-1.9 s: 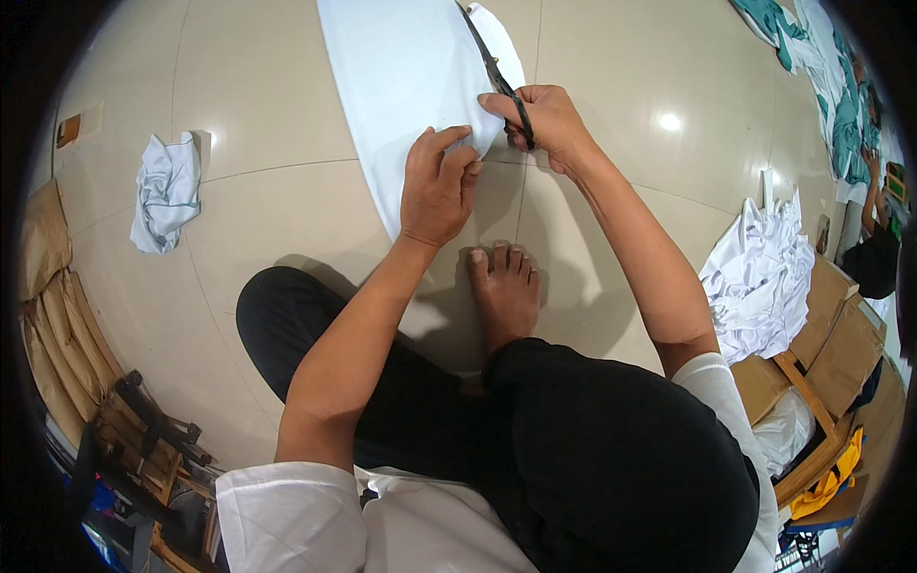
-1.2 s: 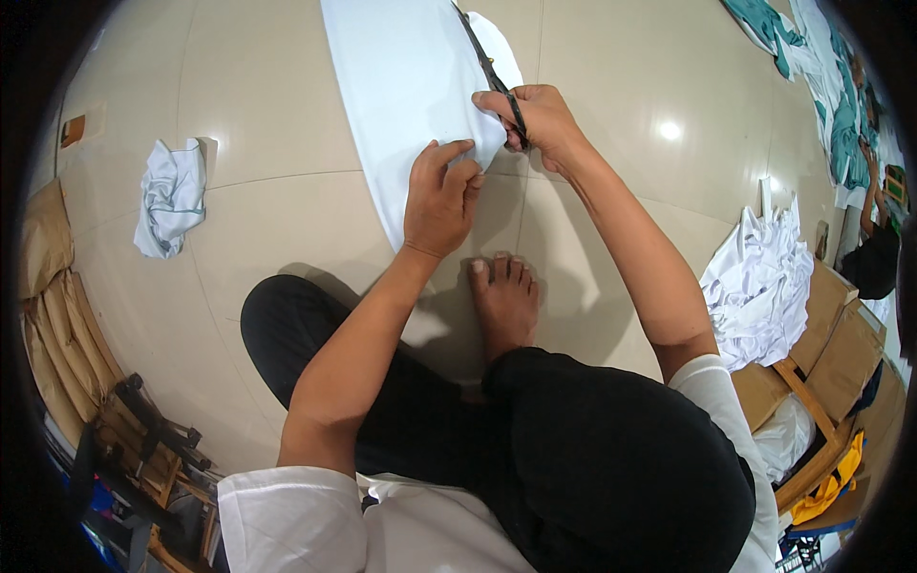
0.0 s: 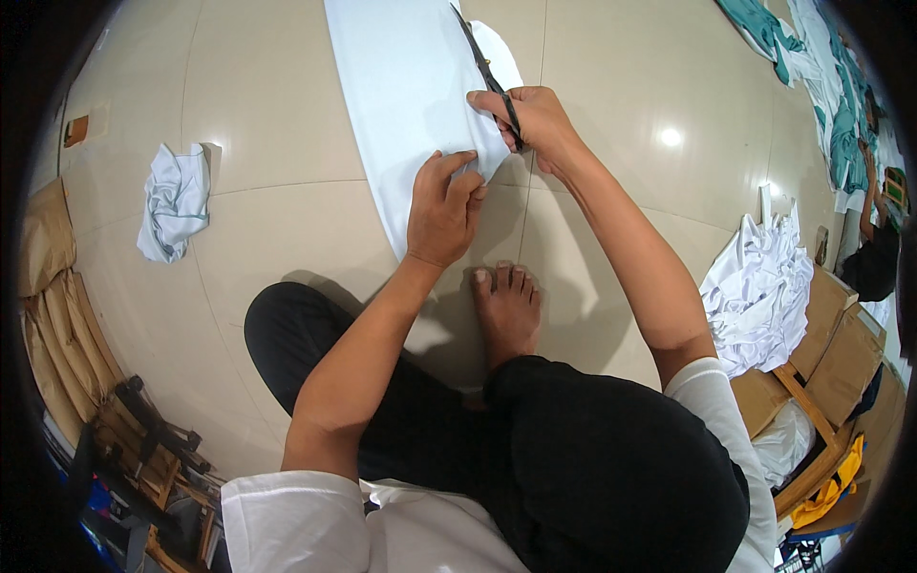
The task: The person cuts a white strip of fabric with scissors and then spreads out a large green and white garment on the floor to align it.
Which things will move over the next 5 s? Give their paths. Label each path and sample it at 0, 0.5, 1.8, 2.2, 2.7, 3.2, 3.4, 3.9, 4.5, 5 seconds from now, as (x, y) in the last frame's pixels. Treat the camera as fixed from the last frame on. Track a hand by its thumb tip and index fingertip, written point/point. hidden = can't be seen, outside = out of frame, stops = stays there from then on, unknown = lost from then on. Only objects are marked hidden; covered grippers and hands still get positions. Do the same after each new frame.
black scissors: (490, 79) (488, 77) (478, 54) (469, 38) (463, 29) (465, 32) (470, 44) (516, 122) (538, 151) (515, 118)
long white fabric strip: (411, 89) (409, 88) (407, 82) (403, 72) (399, 67) (400, 68) (405, 81) (418, 110) (416, 108) (409, 91)
left hand: (480, 187)/(477, 177) (481, 188)/(475, 178) (476, 188)/(475, 176) (479, 191)/(476, 180) (476, 192)/(474, 181) (477, 196)/(476, 185) (481, 217)/(480, 207) (489, 256)/(485, 243) (497, 190)/(508, 176) (502, 189)/(503, 181)
right hand: (472, 100)/(502, 118) (470, 98)/(497, 115) (455, 73)/(485, 86) (446, 56)/(474, 70) (445, 54)/(473, 66) (448, 54)/(476, 65) (457, 71)/(485, 85) (504, 152)/(535, 169) (531, 183)/(554, 202) (508, 147)/(534, 169)

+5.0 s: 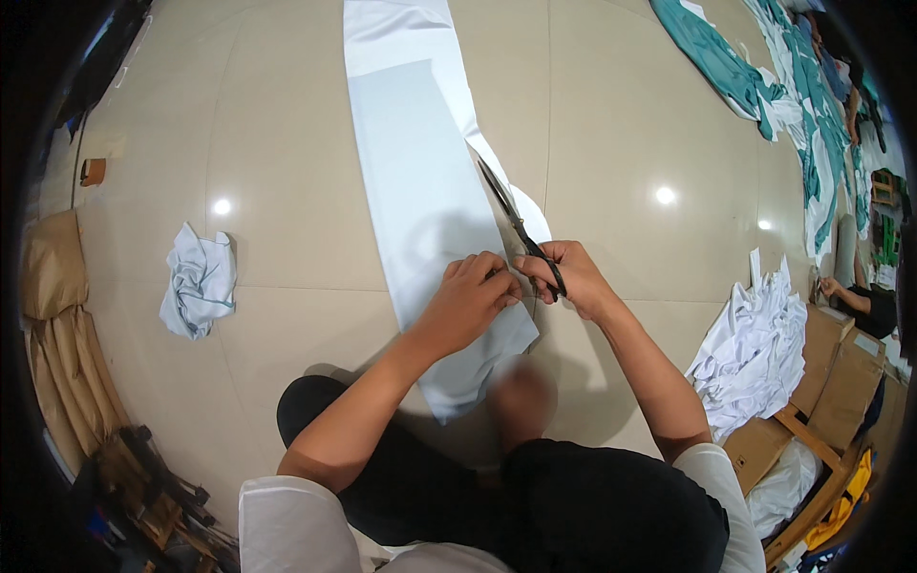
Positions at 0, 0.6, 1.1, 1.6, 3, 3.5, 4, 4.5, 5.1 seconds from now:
black scissors: (521, 231) (493, 202) (492, 200) (494, 203) (482, 180) (483, 179) (487, 181) (480, 165) (477, 158)
right hand: (516, 260)/(539, 278) (477, 219)/(503, 246) (476, 217)/(502, 245) (476, 219)/(503, 243) (466, 201)/(497, 221) (468, 203)/(497, 218) (469, 204)/(499, 220) (465, 186)/(494, 202) (460, 177)/(490, 193)

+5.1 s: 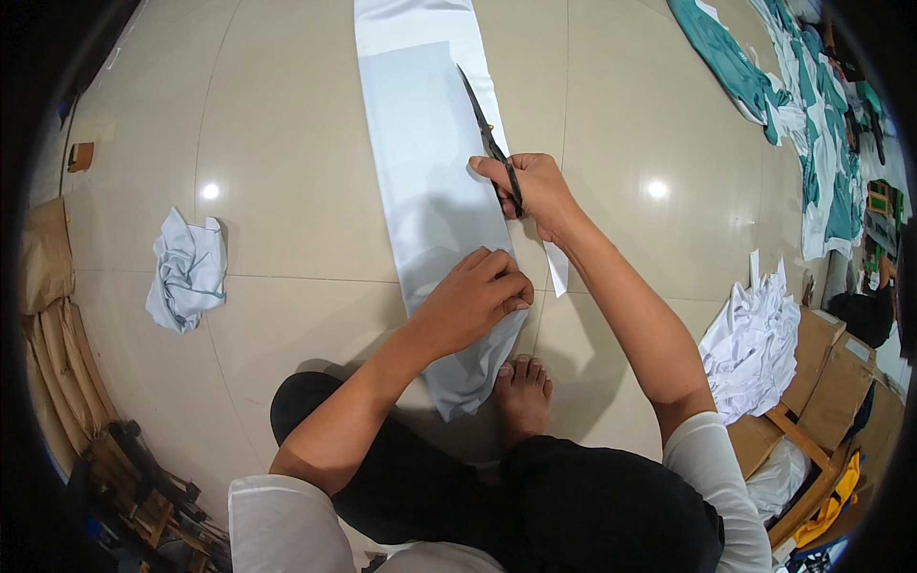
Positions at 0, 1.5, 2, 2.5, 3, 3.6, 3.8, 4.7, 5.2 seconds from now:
black scissors: (491, 145) (482, 134) (480, 129) (477, 129) (469, 118) (456, 119) (454, 121) (452, 114) (455, 105)
right hand: (473, 164)/(503, 182) (467, 154)/(491, 170) (464, 151)/(486, 166) (460, 150)/(484, 167) (448, 138)/(471, 156) (434, 137)/(449, 152) (430, 140)/(445, 155) (425, 129)/(441, 146) (430, 117)/(445, 137)

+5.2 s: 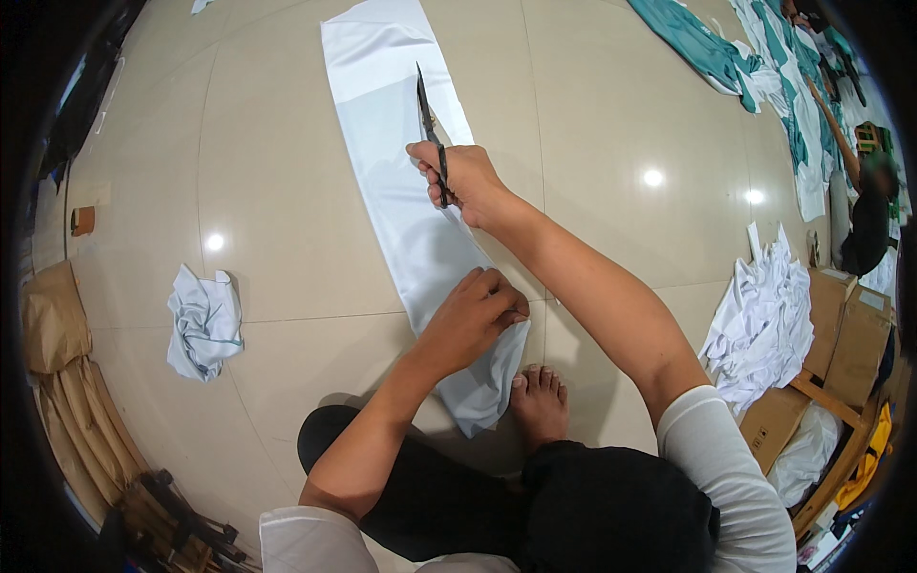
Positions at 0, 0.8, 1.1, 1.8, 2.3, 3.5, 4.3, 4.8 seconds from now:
black scissors: (431, 136) (432, 129) (462, 115) (578, 237) (584, 282) (604, 403) (605, 324) (605, 309)
long white fabric strip: (413, 221) (416, 220) (439, 210) (390, 220) (353, 239) (455, 289) (443, 292) (443, 292)
left hand: (517, 320)/(517, 310) (517, 321)/(519, 309) (498, 288)/(455, 244) (372, 327)/(382, 272) (475, 181)/(473, 140) (583, 243)/(601, 221) (577, 237)/(565, 193) (581, 237)/(570, 192)
right hand: (409, 151)/(428, 168) (411, 146)/(432, 158) (446, 132)/(466, 146) (571, 272)/(599, 287) (582, 317)/(602, 325) (598, 424)/(612, 427) (597, 350)/(606, 367) (597, 331)/(605, 351)

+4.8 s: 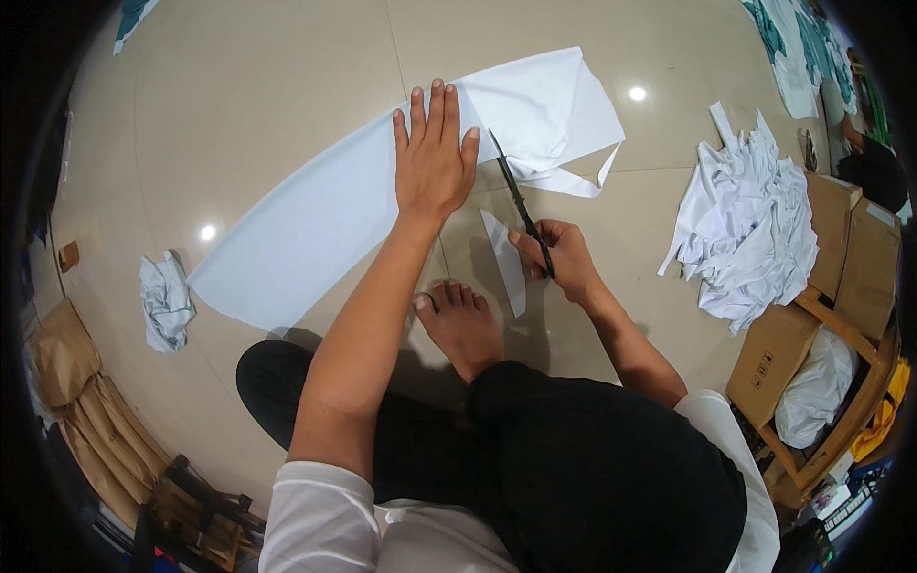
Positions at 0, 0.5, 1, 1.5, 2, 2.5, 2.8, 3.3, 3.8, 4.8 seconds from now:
black scissors: (521, 208) (523, 208) (520, 200) (517, 195) (511, 181) (509, 173) (504, 163) (500, 156) (497, 150) (534, 90)
white fabric offcut with thin tail: hidden hidden hidden hidden hidden hidden hidden hidden (540, 109) (568, 76)
right hand: (513, 234)/(531, 256) (513, 236)/(537, 258) (511, 229)/(536, 251) (507, 223)/(529, 240) (499, 207)/(524, 227) (497, 200)/(522, 216) (491, 190)/(512, 207) (489, 183)/(509, 199) (486, 177)/(507, 193) (524, 132)/(560, 115)

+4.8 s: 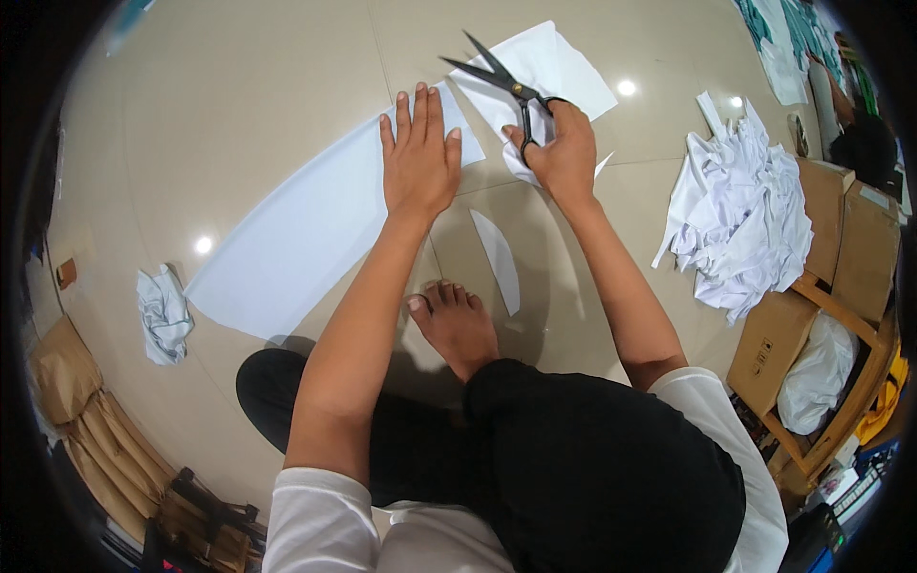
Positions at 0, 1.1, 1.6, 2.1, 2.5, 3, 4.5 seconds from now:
black scissors: (519, 90) (692, 273) (648, 248) (648, 253) (642, 255) (643, 258) (644, 300)
long white fabric strip: (330, 218) (328, 247) (266, 234) (236, 254) (223, 265) (128, 291) (146, 296)
crumpled white cloth: (165, 315) (165, 315) (165, 315) (169, 301) (167, 291) (103, 328) (121, 298)
left hand: (453, 132)/(431, 92) (323, 178)/(311, 165) (213, 240)/(190, 233) (196, 293)/(164, 307) (184, 303)/(161, 305) (91, 356)/(91, 319) (207, 334)/(188, 330)
right hand: (511, 132)/(545, 113) (667, 274)/(671, 291) (628, 268)/(651, 270) (635, 281)/(655, 272) (622, 283)/(644, 272) (620, 284)/(644, 274) outside

